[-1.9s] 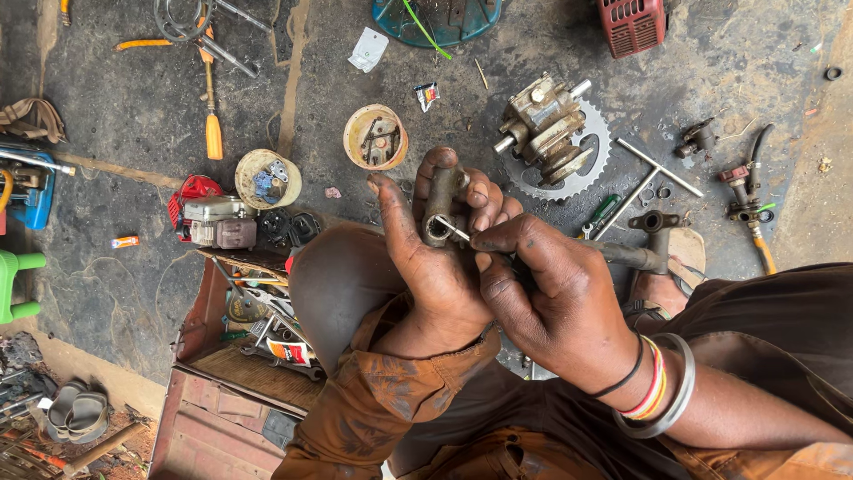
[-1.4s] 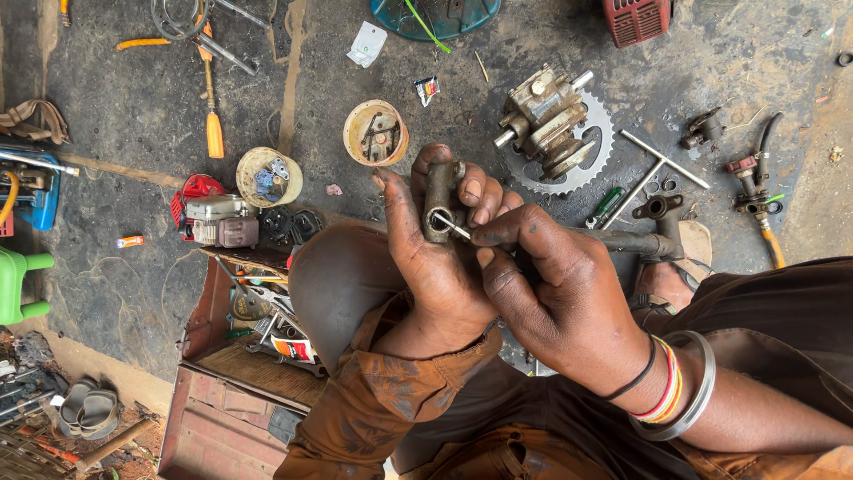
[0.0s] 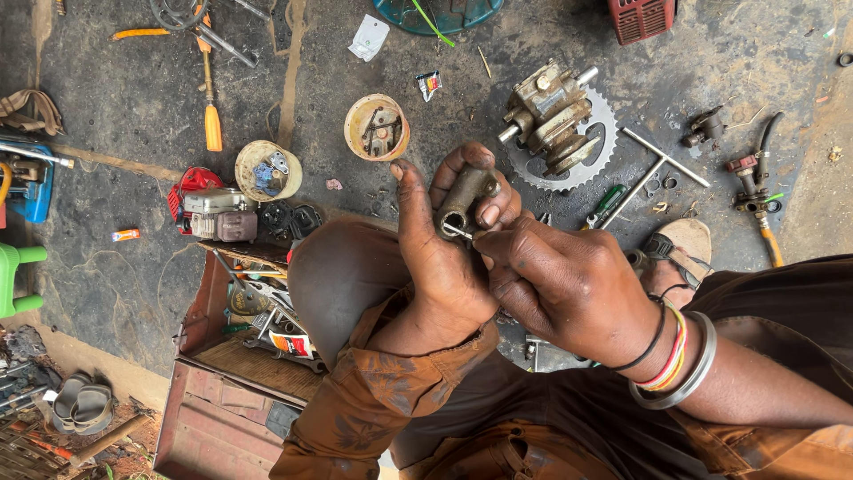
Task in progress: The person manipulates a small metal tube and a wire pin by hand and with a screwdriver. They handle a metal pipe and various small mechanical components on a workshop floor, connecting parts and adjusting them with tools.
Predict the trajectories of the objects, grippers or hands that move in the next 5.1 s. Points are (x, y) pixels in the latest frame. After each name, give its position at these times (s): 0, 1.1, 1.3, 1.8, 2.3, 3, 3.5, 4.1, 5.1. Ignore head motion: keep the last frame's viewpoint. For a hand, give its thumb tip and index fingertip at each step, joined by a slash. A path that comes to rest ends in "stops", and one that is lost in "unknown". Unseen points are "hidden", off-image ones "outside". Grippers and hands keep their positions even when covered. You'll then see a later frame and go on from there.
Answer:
black hose with metal tube fittings: (462, 200) (455, 184) (451, 182) (441, 167) (434, 166) (413, 163) (417, 162) (439, 183) (442, 195)
small green-handled screwdriver: (482, 244) (477, 229) (473, 224) (479, 218) (476, 215) (452, 220) (455, 222) (458, 226) (469, 230)
left hand: (391, 166)/(479, 164) (407, 159)/(469, 149) (408, 159)/(459, 139) (398, 158)/(432, 132) (387, 151)/(426, 125) (350, 169)/(385, 155) (364, 171)/(381, 156) (382, 143)/(411, 148) (422, 141)/(448, 160)
right hand: (489, 276)/(484, 245) (480, 249)/(478, 229) (475, 238)/(476, 217) (478, 226)/(482, 203) (472, 223)/(469, 204) (455, 225)/(452, 209) (455, 231)/(458, 221) (462, 239)/(460, 224) (483, 256)/(473, 226)

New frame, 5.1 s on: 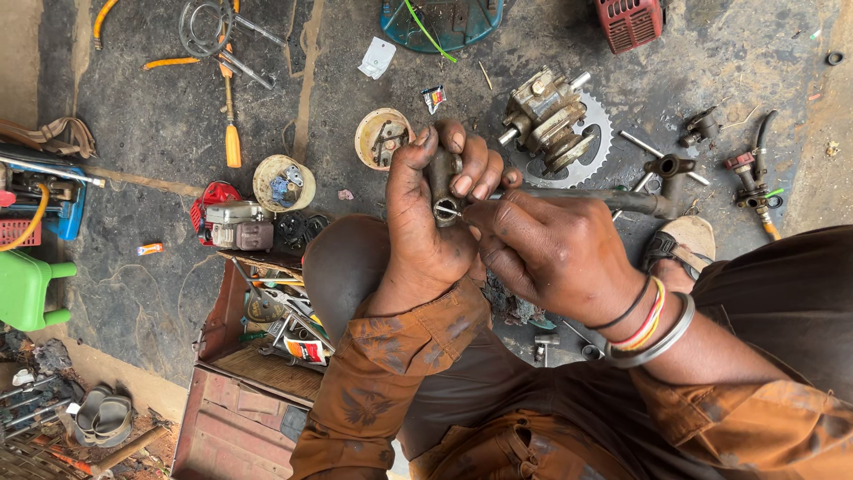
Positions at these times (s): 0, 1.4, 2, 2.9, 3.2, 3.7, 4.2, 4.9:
black hose with metal tube fittings: (445, 187) (513, 227) (483, 197) (471, 200) (471, 197) (470, 189) (482, 187) (477, 195)
small green-handled screwdriver: (472, 219) (523, 256) (540, 245) (515, 249) (516, 241) (530, 230) (529, 219) (533, 228)
left hand: (426, 136)/(451, 154) (504, 144)/(541, 205) (434, 135)/(493, 163) (412, 159)/(475, 171) (412, 161)/(475, 176) (414, 150)/(469, 152) (450, 154)/(478, 154) (450, 161)/(473, 160)
right hand: (485, 243)/(475, 214) (575, 273)/(551, 265) (557, 269)/(558, 253) (525, 280)/(523, 255) (522, 270)/(526, 245) (536, 259)/(540, 236) (533, 253)/(537, 227) (540, 260)/(542, 232)

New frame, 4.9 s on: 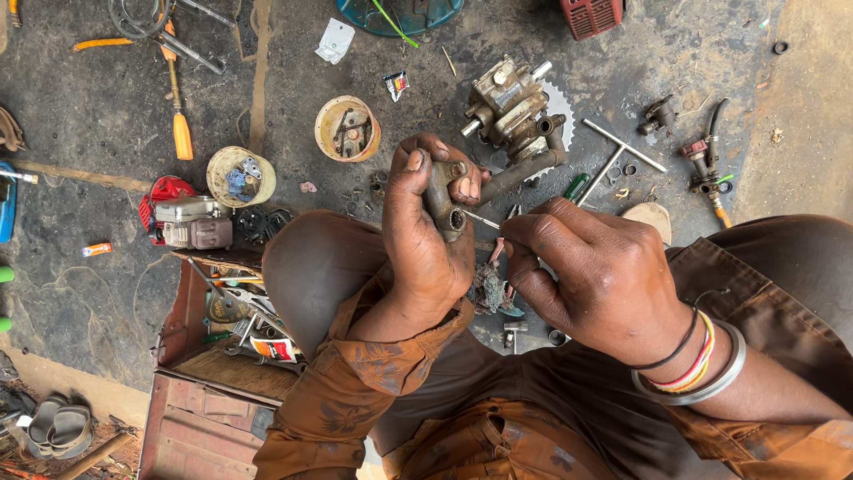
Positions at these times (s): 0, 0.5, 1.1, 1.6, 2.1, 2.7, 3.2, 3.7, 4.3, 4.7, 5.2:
black hose with metal tube fittings: (445, 195) (449, 199) (466, 216) (471, 205) (483, 199) (520, 219) (506, 276) (562, 284) (564, 289) (551, 304) (596, 251)
small green-handled screwdriver: (503, 229) (496, 230) (517, 247) (519, 245) hidden hidden (723, 265) (738, 268) (733, 273) (729, 276) (687, 255)
left hand: (416, 160)/(440, 158) (427, 165)/(448, 162) (443, 189)/(472, 196) (448, 172)/(471, 171) (493, 185)/(495, 172) (543, 198)/(538, 199) (534, 208)/(544, 203) (625, 219)/(629, 227) (647, 220)/(644, 232) (645, 231)/(639, 239) (602, 202)/(618, 239)
right hand: (511, 262)/(512, 233) (508, 265)/(506, 236) (532, 269)/(527, 243) (531, 276)/(524, 248) (583, 232)/(568, 186) (501, 162)/(504, 124) (659, 255)/(720, 237) (705, 261)/(798, 250) (704, 265)/(808, 259) (691, 268)/(790, 255) (653, 264)/(729, 253)

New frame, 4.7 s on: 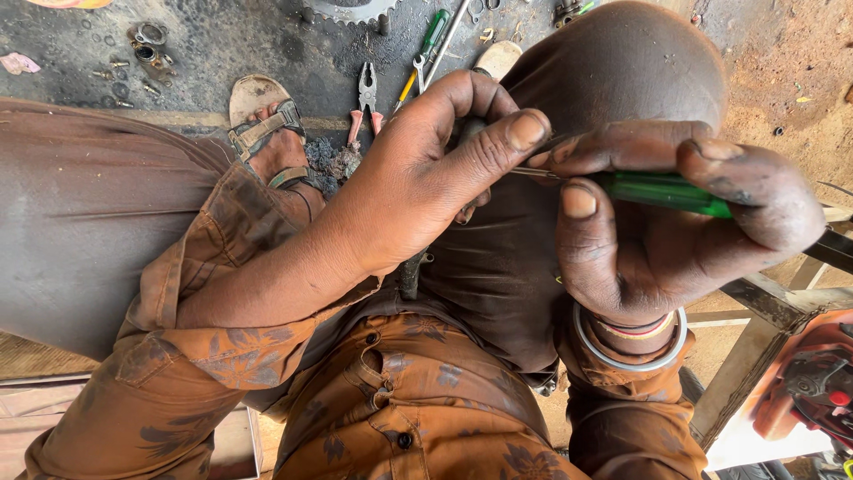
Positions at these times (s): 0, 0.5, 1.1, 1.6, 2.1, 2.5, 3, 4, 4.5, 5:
black hose with metal tube fittings: (417, 257) (463, 174) (445, 180) (440, 178) (450, 181) (464, 180) (474, 184) (456, 179) (441, 173) (418, 159)
small green-handled screwdriver: (630, 187) (579, 163) (555, 161) (553, 191) (545, 162) (510, 222) (503, 215) (465, 216) (452, 206) (424, 190)
left hand: (524, 134)/(514, 141) (462, 99)/(488, 146) (389, 152)/(476, 149) (389, 179)/(477, 153) (378, 187)/(471, 154) (404, 154)/(487, 177) (424, 150)/(493, 190) (367, 109)/(482, 155) (327, 58)/(463, 160) (273, 15)/(422, 142)
right hand: (580, 177)/(714, 153) (537, 182)/(632, 155) (521, 175)/(592, 127) (516, 204)/(606, 184) (511, 177)/(580, 139) (529, 234)/(522, 194) (539, 245)/(531, 210) (493, 249)/(478, 216) (492, 255)/(478, 222) (449, 243)/(437, 202)

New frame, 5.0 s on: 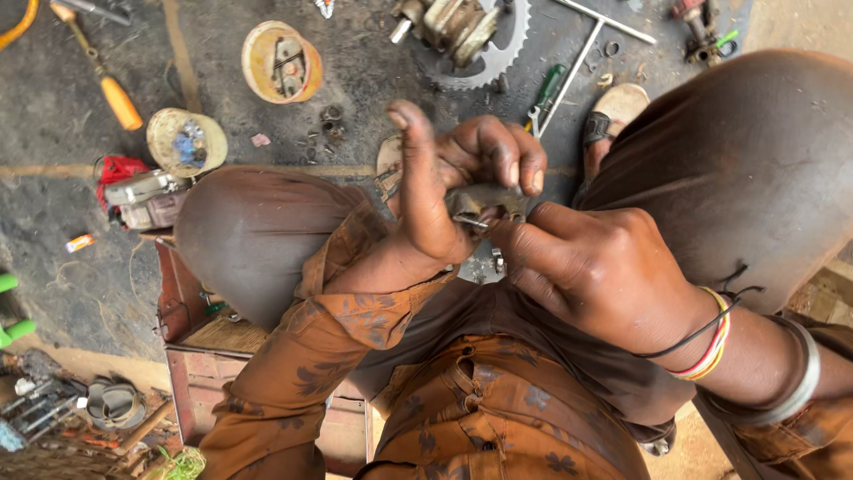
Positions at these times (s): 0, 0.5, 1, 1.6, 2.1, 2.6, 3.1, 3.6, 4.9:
black hose with metal tube fittings: (485, 204) (463, 202) (440, 190) (431, 163) (426, 173) (482, 202) (420, 85) (540, 26) (480, 141)
small green-handled screwdriver: (494, 228) (477, 233) (456, 231) (450, 207) (452, 213) hidden hidden hidden hidden
left hand: (383, 113)/(491, 190) (353, 119)/(476, 185) (331, 120)/(438, 171) (323, 118)/(424, 134) (315, 117)/(419, 165) (417, 255)/(418, 185) (350, 71)/(283, 32) (371, 125)/(285, 39) (441, 128)/(325, 47)
right hand: (516, 274)/(504, 238) (491, 259)/(483, 241) (467, 249)/(458, 234) (455, 216)/(457, 209) (461, 228)/(460, 214) (538, 220)/(533, 196) (492, 128)/(490, 109) (545, 49)/(543, 50) (537, 165)/(533, 111)

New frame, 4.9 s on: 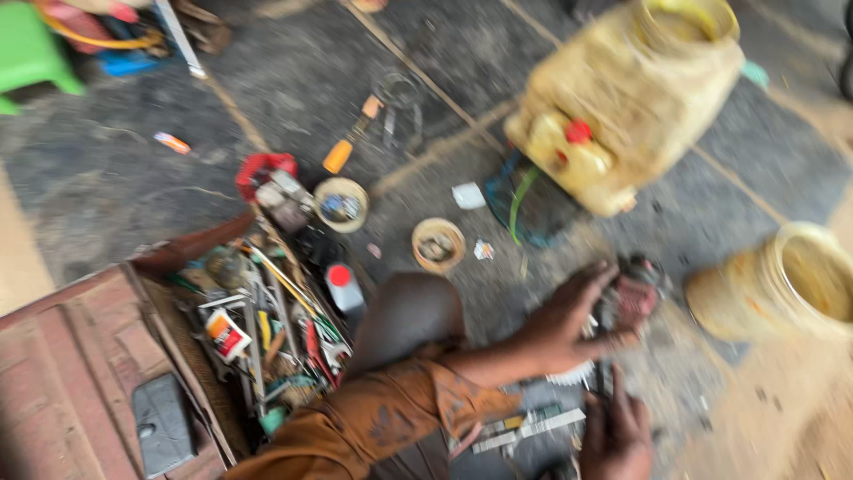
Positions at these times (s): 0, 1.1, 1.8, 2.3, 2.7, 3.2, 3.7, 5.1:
black hose with metal tube fittings: (604, 360) (600, 418) (595, 415) (606, 414) (607, 418) (607, 415) (587, 409) (620, 401)
small green-handled screwdriver: hidden (737, 471) (699, 409) (686, 401) (669, 369) (665, 367) (656, 359) (696, 435)
left hand: (634, 341)/(610, 262) (644, 351)/(704, 367) (633, 316)/(671, 330) (637, 329)/(669, 338) (628, 320)/(658, 336) (625, 315)/(654, 340) (618, 306)/(648, 341) (678, 359)/(673, 408)
right hand: (591, 400)/(617, 372) outside/(748, 461) (677, 398)/(687, 381) (667, 401)/(678, 376) (665, 399)/(674, 370) (653, 396)/(670, 368) (648, 388)/(665, 360) (690, 478)/(691, 437)

